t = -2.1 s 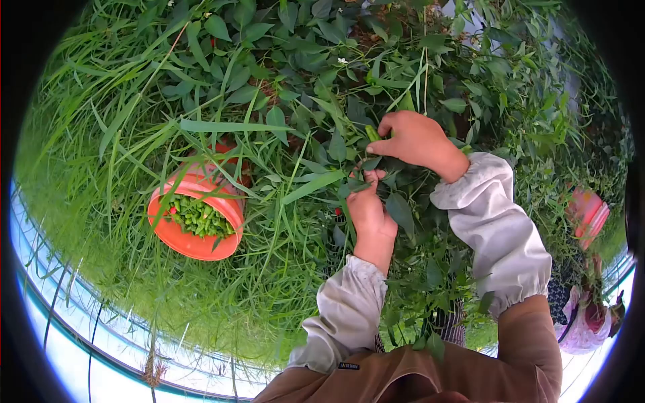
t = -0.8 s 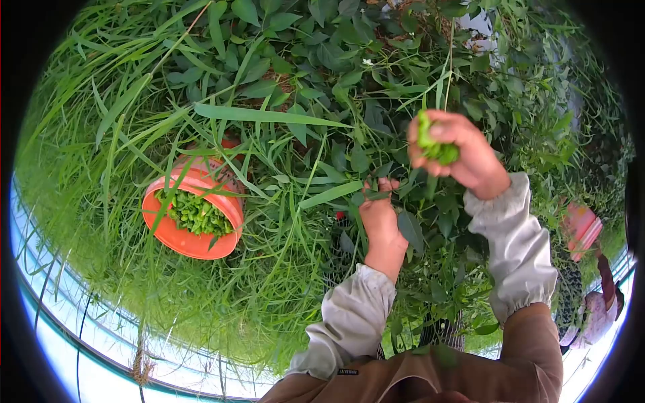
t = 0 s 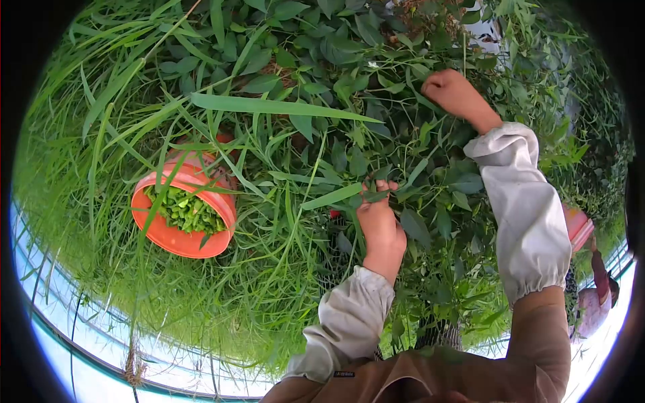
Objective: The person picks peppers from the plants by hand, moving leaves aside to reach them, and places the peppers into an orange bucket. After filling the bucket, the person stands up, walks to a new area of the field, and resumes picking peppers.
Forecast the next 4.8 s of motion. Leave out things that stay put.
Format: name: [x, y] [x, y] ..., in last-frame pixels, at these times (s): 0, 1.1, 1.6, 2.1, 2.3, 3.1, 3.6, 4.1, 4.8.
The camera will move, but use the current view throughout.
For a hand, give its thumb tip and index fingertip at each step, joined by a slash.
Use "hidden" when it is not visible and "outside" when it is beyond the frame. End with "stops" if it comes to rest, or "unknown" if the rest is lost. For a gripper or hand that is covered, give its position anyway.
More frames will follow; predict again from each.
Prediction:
handful of green peppers: hidden hidden hidden hidden hidden [444, 111] hidden hidden [183, 256]
left hand: [382, 180]/[378, 178] [370, 163]/[381, 164] [368, 176]/[371, 173] [373, 168]/[375, 168] [370, 170]/[367, 172] [374, 168]/[364, 172] [374, 166]/[364, 171] [371, 169]/[362, 174] [359, 168]/[354, 165]
right hand: [426, 89]/[426, 89] [390, 201]/[384, 179] [438, 135]/[425, 112] [455, 158]/[453, 147] [419, 160]/[421, 161] [436, 92]/[428, 102] [383, 139]/[399, 133] [369, 111]/[382, 122] [196, 271]/[197, 253]

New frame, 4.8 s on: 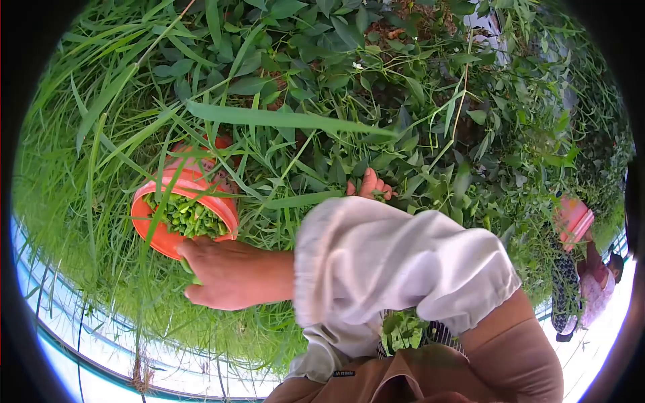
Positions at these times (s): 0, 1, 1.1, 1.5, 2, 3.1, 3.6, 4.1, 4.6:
handful of green peppers: hidden hidden hidden hidden hidden [410, 137] [401, 142] [391, 148] [380, 154]
leafy pepper plant: [385, 163] [384, 159] [384, 170] [391, 169] [383, 174] [384, 175] [382, 177] [379, 175] [380, 182]
left hand: [363, 168]/[357, 164] [356, 160]/[371, 152] [361, 162]/[373, 160] [368, 167]/[372, 166] [369, 173]/[360, 166] stops
right hand: [202, 281]/[202, 262] [372, 172]/[368, 150] [381, 205]/[372, 179] [400, 207]/[390, 190] [363, 131]/[377, 128] [400, 117]/[390, 113] [403, 63]/[395, 44] [374, 99]/[385, 97] [359, 141]/[352, 141]

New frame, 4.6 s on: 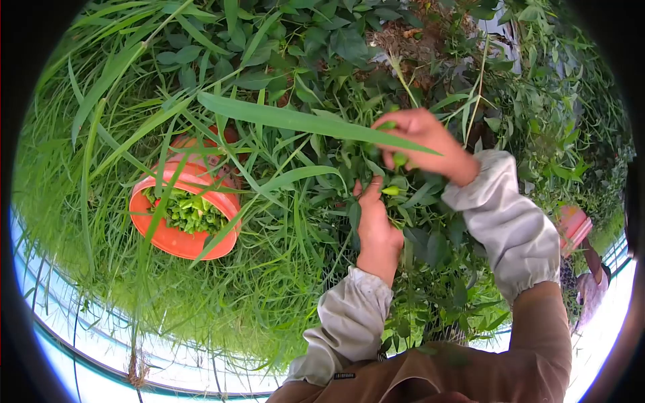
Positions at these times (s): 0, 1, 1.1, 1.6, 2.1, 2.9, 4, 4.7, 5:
handful of green peppers: [398, 156] hidden hidden [434, 93] [408, 199] hidden [538, 168] hidden hidden
leafy pepper plant: [393, 183] [388, 177] [392, 175] [394, 175] [402, 181] [426, 184] [408, 183] [433, 189] [479, 181]
left hand: [377, 175]/[371, 164] [365, 178]/[365, 166] [362, 177]/[365, 172] [369, 179]/[360, 168] [382, 167]/[383, 163] [404, 169]/[394, 171] [389, 176]/[362, 178] [415, 174]/[375, 171] [453, 175]/[444, 150]
right hand: [378, 142]/[370, 141] [432, 57]/[430, 60] [429, 83]/[429, 87] [417, 102]/[420, 96] [404, 203]/[397, 192] [495, 105]/[492, 94] [539, 175]/[535, 160] [536, 83]/[558, 73] [499, 153]/[510, 137]

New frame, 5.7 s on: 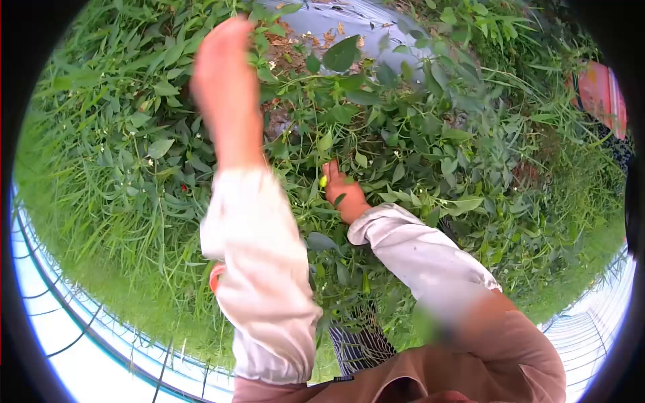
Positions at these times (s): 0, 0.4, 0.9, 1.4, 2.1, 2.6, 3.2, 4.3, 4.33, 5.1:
leafy pepper plant: [348, 161] [375, 161] [375, 178] [382, 198] [394, 196] [385, 197] [374, 201] [365, 203] [365, 203] [366, 198]
left hand: [248, 32]/[243, 22] [392, 157]/[377, 142] [357, 175]/[364, 160] [345, 187]/[356, 173] [359, 197]/[363, 179] [354, 193]/[363, 178] [354, 189]/[358, 186] [362, 192]/[363, 183] stops
right hand: [330, 181]/[328, 162] [355, 204]/[348, 190] [397, 63]/[389, 57] [442, 216]/[436, 197] [439, 208]/[435, 194] [420, 189]/[408, 174] [428, 241]/[412, 225] [385, 147]/[375, 161] [381, 151]/[374, 164] [372, 210]/[369, 202]

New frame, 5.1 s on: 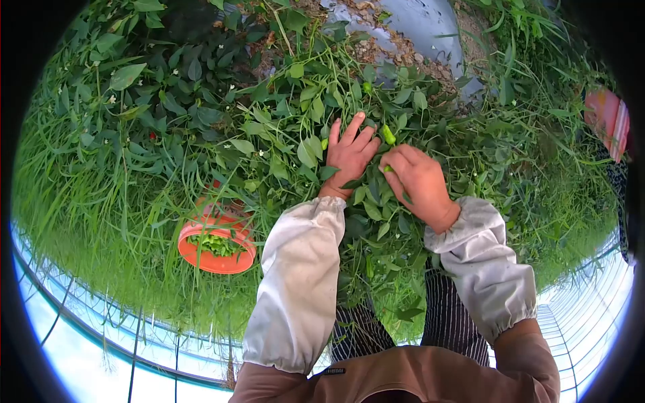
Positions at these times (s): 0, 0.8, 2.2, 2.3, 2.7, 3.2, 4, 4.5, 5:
handful of green peppers: [388, 168] [363, 301] outside outside hidden outside [243, 393] hidden hidden
leafy pepper plant: [378, 156] [385, 166] [357, 161] stops
left hand: [372, 147]/[376, 141] [378, 147]/[380, 139] outside outside outside unknown
right hand: [389, 172]/[388, 162] [351, 315]/[341, 309] outside outside unknown

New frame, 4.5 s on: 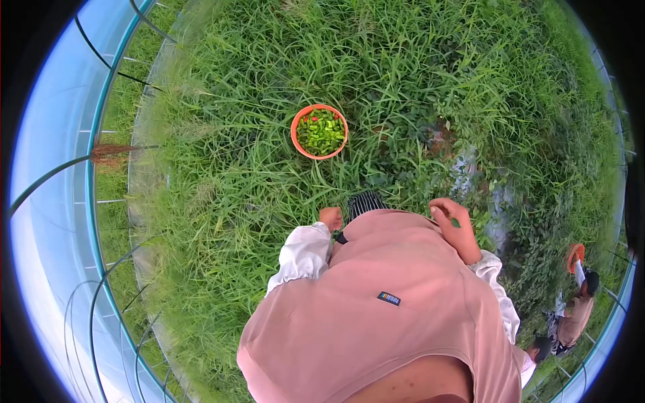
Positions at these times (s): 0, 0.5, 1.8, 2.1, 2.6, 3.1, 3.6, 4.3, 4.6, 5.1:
left hand: [339, 205]/[339, 209] [346, 184]/[343, 186] [366, 169]/[364, 168] [369, 170]/[368, 169] [369, 187]/[370, 185] [375, 191]/[374, 192] [374, 191]/[372, 192] [425, 181]/[423, 180] [435, 187]/[433, 186] [419, 167]/[416, 166]
right hand: [435, 210]/[433, 206] [449, 217]/[448, 213] [476, 235]/[474, 231] [473, 234]/[470, 230] [470, 235]/[467, 231] [472, 232]/[469, 231] [472, 233]/[468, 231] [477, 258]/[477, 254] [456, 292]/[463, 292] [446, 279]/[451, 279]

